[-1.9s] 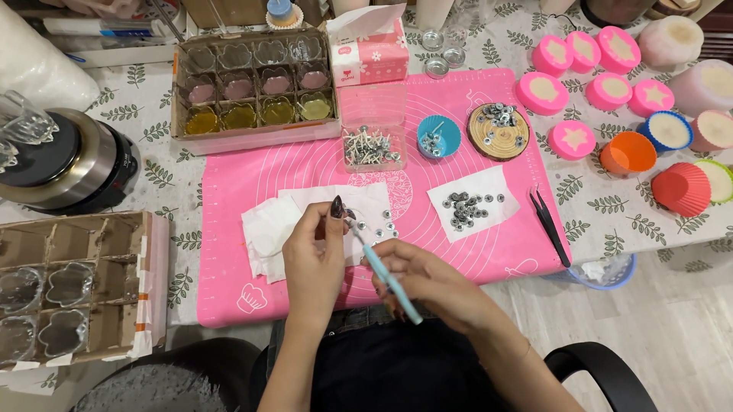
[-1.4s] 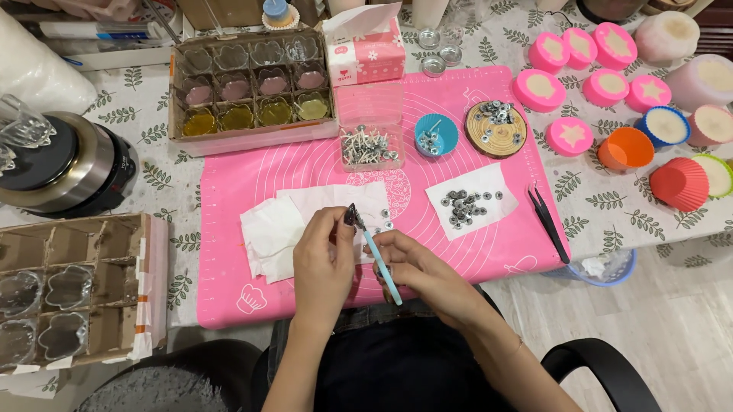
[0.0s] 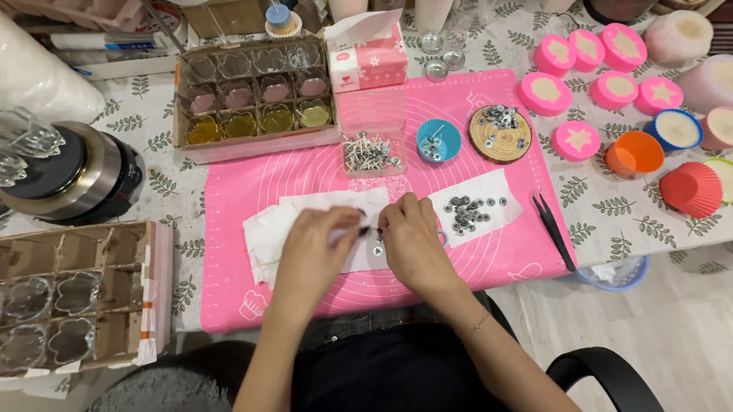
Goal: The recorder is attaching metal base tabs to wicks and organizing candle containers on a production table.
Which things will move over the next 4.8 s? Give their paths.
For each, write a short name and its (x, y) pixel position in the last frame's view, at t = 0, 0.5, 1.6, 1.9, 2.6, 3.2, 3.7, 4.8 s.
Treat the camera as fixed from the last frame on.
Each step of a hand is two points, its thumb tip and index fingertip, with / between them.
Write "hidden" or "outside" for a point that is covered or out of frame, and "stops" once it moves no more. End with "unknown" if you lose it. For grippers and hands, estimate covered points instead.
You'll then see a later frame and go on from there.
light blue scissors: (441, 238) hidden (408, 205) stops
short wick with metal tab: hidden hidden (382, 230) (382, 234) (378, 235) (364, 198) (375, 156) hidden
left hand: (357, 231)/(356, 216) (364, 240)/(361, 212) (371, 230)/(370, 210) (367, 237)/(365, 216) (366, 243)/(371, 227) (363, 207)/(368, 191) (352, 165)/(331, 136) (223, 77)/(224, 62)
right hand: (388, 232)/(385, 222) (407, 232)/(401, 216) (390, 234)/(390, 222) (389, 240)/(389, 224) (395, 246)/(386, 235) (382, 210)/(377, 201) (391, 158)/(390, 147) outside

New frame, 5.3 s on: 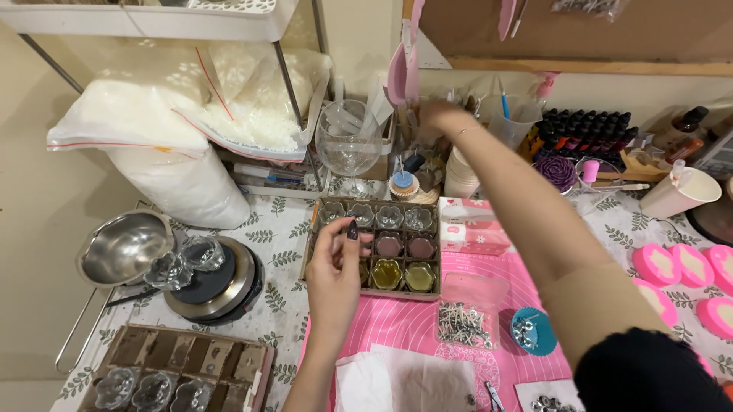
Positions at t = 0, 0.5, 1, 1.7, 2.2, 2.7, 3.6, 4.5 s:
bundle of cream wick string: hidden (449, 109) (499, 203) (389, 265) (360, 272) (354, 279) (350, 245) (417, 307)
slim translucent tool: hidden hidden hidden hidden (432, 137) (442, 111) hidden hidden
left hand: (354, 237)/(355, 221) (371, 248)/(372, 232) (426, 270)/(449, 259) (371, 271)/(394, 257) (346, 280)/(370, 267) (341, 285)/(366, 274) (341, 256)/(355, 241) (414, 311)/(412, 283)
right hand: (426, 137)/(430, 132) (468, 96)/(453, 98) (552, 218)/(523, 199) (427, 184)/(417, 162) (453, 123)/(452, 128) (510, 66)/(495, 66) (460, 97)/(460, 91) (438, 295)/(429, 255)

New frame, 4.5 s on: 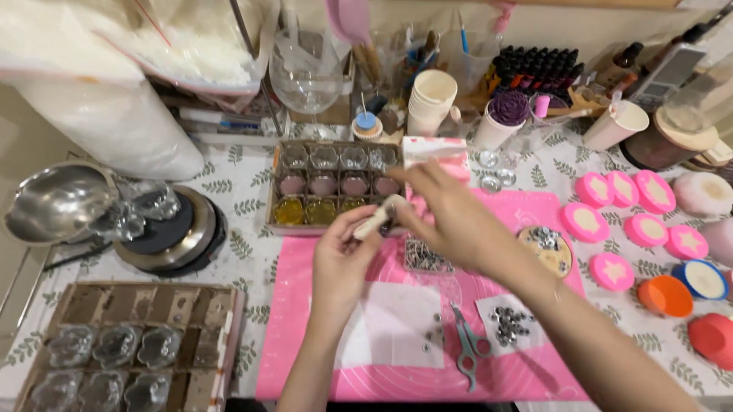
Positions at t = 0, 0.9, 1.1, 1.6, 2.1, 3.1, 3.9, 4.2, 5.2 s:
bundle of cream wick string: (378, 219) (446, 369) (432, 366) (330, 326) (313, 357) stops
flower-shaped glass cup: (155, 201) (155, 201) (155, 201) (155, 201) (155, 201) (164, 217) (161, 217) (159, 218) (206, 332)
flower-shaped glass cup: (119, 222) (119, 222) (119, 222) (119, 222) (119, 222) (133, 232) (140, 228) (140, 228) (144, 236)
left hand: (377, 233)/(374, 208) (424, 354)/(429, 330) (409, 342)/(412, 312) (286, 349)/(286, 333) (66, 281)/(24, 256) (121, 252)/(74, 209) (132, 254)/(75, 193) (130, 255)/(84, 191) (141, 252)/(76, 179)
right hand: (398, 210)/(388, 173) (461, 368)/(451, 346) (444, 365)/(437, 336) (366, 308)/(359, 296) (164, 227)/(145, 197) (171, 230)/(166, 194) (169, 236)/(158, 197) (166, 236)/(157, 197) (215, 344)/(193, 297)

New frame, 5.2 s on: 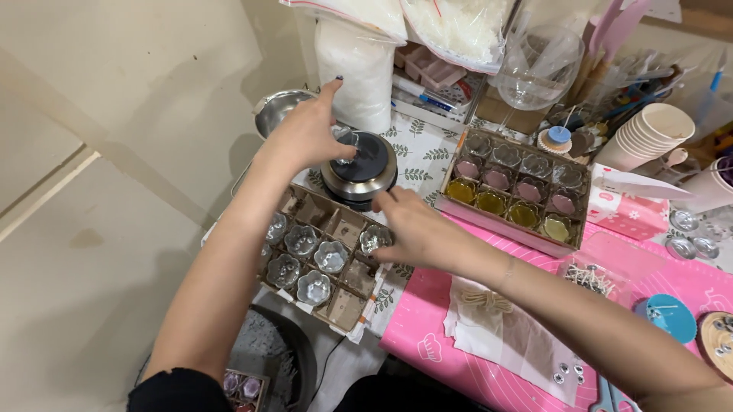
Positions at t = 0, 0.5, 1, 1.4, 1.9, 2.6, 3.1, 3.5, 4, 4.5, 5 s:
flower-shaped glass cup: (346, 147) (340, 143) (345, 142) (346, 146) (347, 212) (350, 226) stops
flower-shaped glass cup: (331, 256) (331, 256) (331, 256) (331, 256) (331, 256) (331, 256) (329, 262) (333, 255) (364, 117) (365, 125) (370, 127)
flower-shaped glass cup: (314, 287) (314, 287) (314, 287) (314, 287) (314, 287) (314, 287) (321, 294) (310, 288) (330, 138) (344, 145) (344, 145)
left hand: (352, 155)/(337, 80) (325, 121)/(325, 98) (325, 155)/(330, 104) (337, 161)/(335, 103) (338, 230)/(331, 156) (299, 277)/(295, 225) (306, 278)/(315, 244) (303, 277)/(300, 240) (313, 131)/(302, 100) (318, 126)/(303, 98) (269, 225)/(262, 195)
right hand: (380, 254)/(377, 207) (347, 153)/(342, 141) (358, 155)/(349, 120) (357, 161)/(356, 131) (358, 235)/(355, 202) (360, 272)/(357, 256) (357, 267)/(355, 263) (354, 261)/(347, 257) (379, 127)/(371, 119) (378, 138)/(366, 124) (310, 265)/(318, 255)

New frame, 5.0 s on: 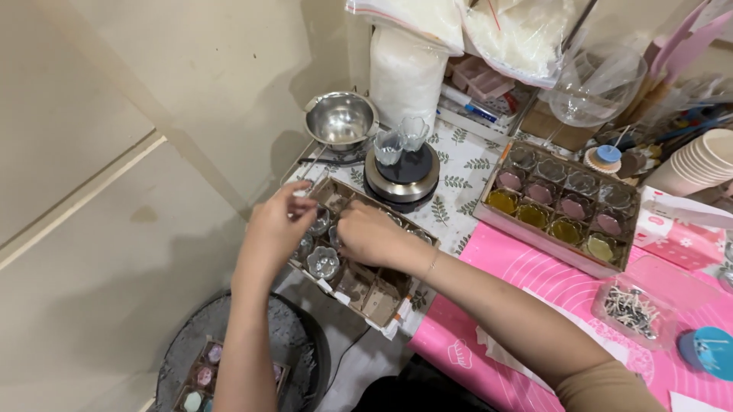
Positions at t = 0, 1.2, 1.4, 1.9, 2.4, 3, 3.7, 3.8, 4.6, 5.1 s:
flower-shaped glass cup: (340, 236) (416, 157) (416, 151) (410, 147) stops
left hand: (313, 212)/(308, 184) (320, 209)/(304, 172) (324, 203)/(304, 163) (421, 233)/(424, 226) (543, 294)/(549, 281) (494, 290)/(480, 255) (361, 266)/(346, 239) (356, 269)/(342, 240) (491, 320)/(485, 297) (545, 328)/(532, 274)
right hand: (345, 254)/(353, 246) (432, 164)/(428, 155) (433, 163)/(427, 151) (551, 251)/(546, 244) (642, 384)/(645, 360) (656, 400)/(653, 375) (467, 174)/(442, 195) (466, 173)/(443, 194) (610, 346)/(599, 332) outside

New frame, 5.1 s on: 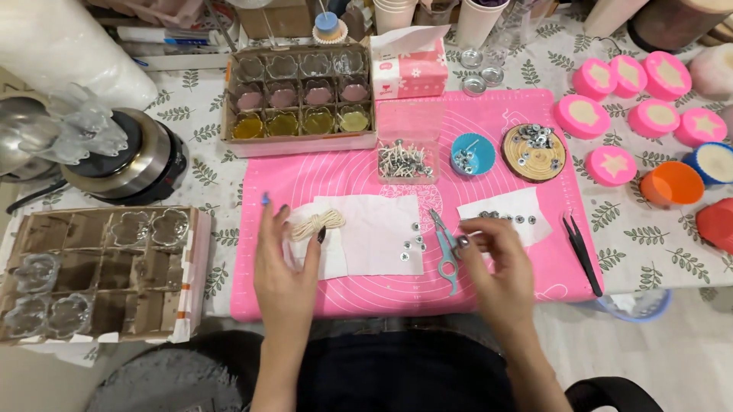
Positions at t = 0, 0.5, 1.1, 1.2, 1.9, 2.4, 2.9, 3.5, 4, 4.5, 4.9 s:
bundle of cream wick string: (317, 224) (308, 212) (382, 246) (391, 251) (391, 247) (384, 240) (383, 234) (386, 226) (404, 228) (403, 241) (339, 214)
left hand: (315, 240)/(268, 203) (311, 229)/(296, 209) (361, 250)/(389, 247) (366, 252)/(396, 253) (357, 252)/(390, 248) (354, 247)/(378, 248) (354, 241)/(380, 248) (363, 241)/(385, 245) (377, 246)/(396, 236) (383, 261)/(409, 254) (313, 232)/(333, 227)
right hand: (464, 245)/(463, 226) (406, 251)/(398, 232) (408, 248)/(402, 208) (410, 248)/(400, 203) (424, 238)/(407, 209) (413, 247)/(410, 221) (407, 249)/(409, 234) (408, 240)/(413, 228) (438, 225)/(441, 214) (430, 206)/(418, 195) (402, 225)/(394, 214)

